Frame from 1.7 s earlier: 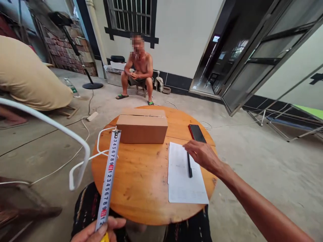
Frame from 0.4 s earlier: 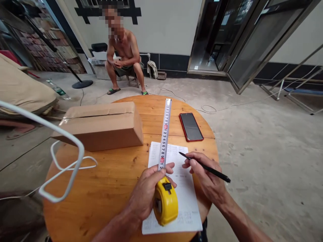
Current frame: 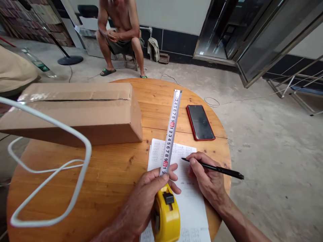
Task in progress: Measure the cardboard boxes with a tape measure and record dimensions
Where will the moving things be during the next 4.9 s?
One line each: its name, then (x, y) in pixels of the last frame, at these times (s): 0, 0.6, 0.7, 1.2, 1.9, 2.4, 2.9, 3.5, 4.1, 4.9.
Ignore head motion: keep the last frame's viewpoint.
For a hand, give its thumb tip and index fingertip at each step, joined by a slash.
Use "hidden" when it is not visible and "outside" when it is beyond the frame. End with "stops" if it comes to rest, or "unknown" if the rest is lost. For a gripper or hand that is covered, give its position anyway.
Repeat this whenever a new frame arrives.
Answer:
black pen: (213, 168) (206, 169) (206, 169) (205, 170) (208, 170) (207, 169) (206, 169) (211, 169) (209, 169) (208, 169)

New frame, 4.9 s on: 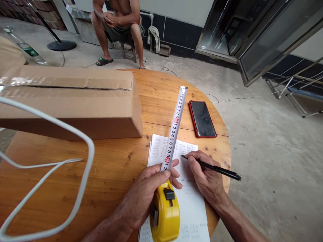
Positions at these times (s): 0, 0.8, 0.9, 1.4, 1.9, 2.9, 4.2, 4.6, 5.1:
black pen: (211, 167) (211, 167) (211, 167) (212, 168) (215, 167) (218, 168) (214, 167) stops

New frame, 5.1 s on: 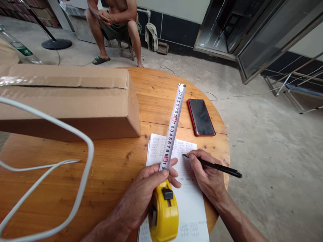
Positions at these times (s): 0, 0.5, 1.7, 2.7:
black pen: (212, 165) (213, 166) (180, 165) hidden
left hand: (170, 169)/(177, 178) (171, 169)/(177, 178) (170, 172)/(174, 176) (167, 191)/(177, 188)
right hand: (192, 156)/(188, 158) (193, 157)/(188, 158) (187, 156)/(176, 147) (186, 156)/(178, 149)

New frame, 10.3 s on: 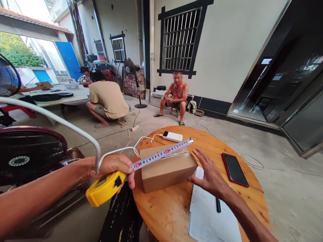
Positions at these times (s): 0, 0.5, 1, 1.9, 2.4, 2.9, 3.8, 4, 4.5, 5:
yellow tape measure: (107, 188) (123, 223) (143, 215) (150, 221) (145, 227) (139, 235) (173, 241) (180, 239) (214, 219) (218, 208)
black pen: (218, 201) (218, 201) (218, 201) (218, 201) (218, 201) (218, 201) (284, 214) (285, 226) (260, 211) (253, 208)
brown cardboard box: (168, 167) (165, 155) (165, 155) (164, 156) (173, 147) (171, 142) (171, 139) stops
left hand: (133, 173)/(133, 184) (132, 198)/(138, 209) (145, 194)/(151, 200) (150, 197)/(155, 203) unknown
right hand: (189, 175)/(192, 151) (171, 149)/(170, 138) (171, 143)/(171, 143) (171, 143)/(170, 142) (180, 147)/(178, 139) (187, 147)/(186, 142) (277, 209)/(277, 208) (278, 221)/(268, 212) (246, 199)/(242, 199) (236, 195)/(232, 194)

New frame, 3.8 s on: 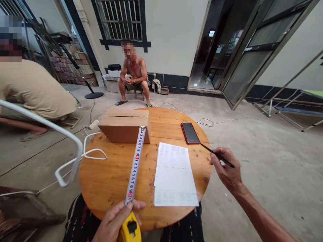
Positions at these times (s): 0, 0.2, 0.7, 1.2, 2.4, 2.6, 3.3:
yellow tape measure: (131, 227) (139, 220) (171, 185) (176, 172) stops
black pen: (218, 155) (218, 163) (205, 158) (201, 157) (197, 154) stops
left hand: (133, 200)/(142, 206) (141, 193)/(149, 200) (172, 163)/(175, 168) (177, 156)/(180, 161) stops
right hand: (213, 154)/(214, 153) (214, 162)/(209, 158) (196, 155)/(194, 156) (190, 154)/(188, 155) (188, 153)/(186, 154) stops

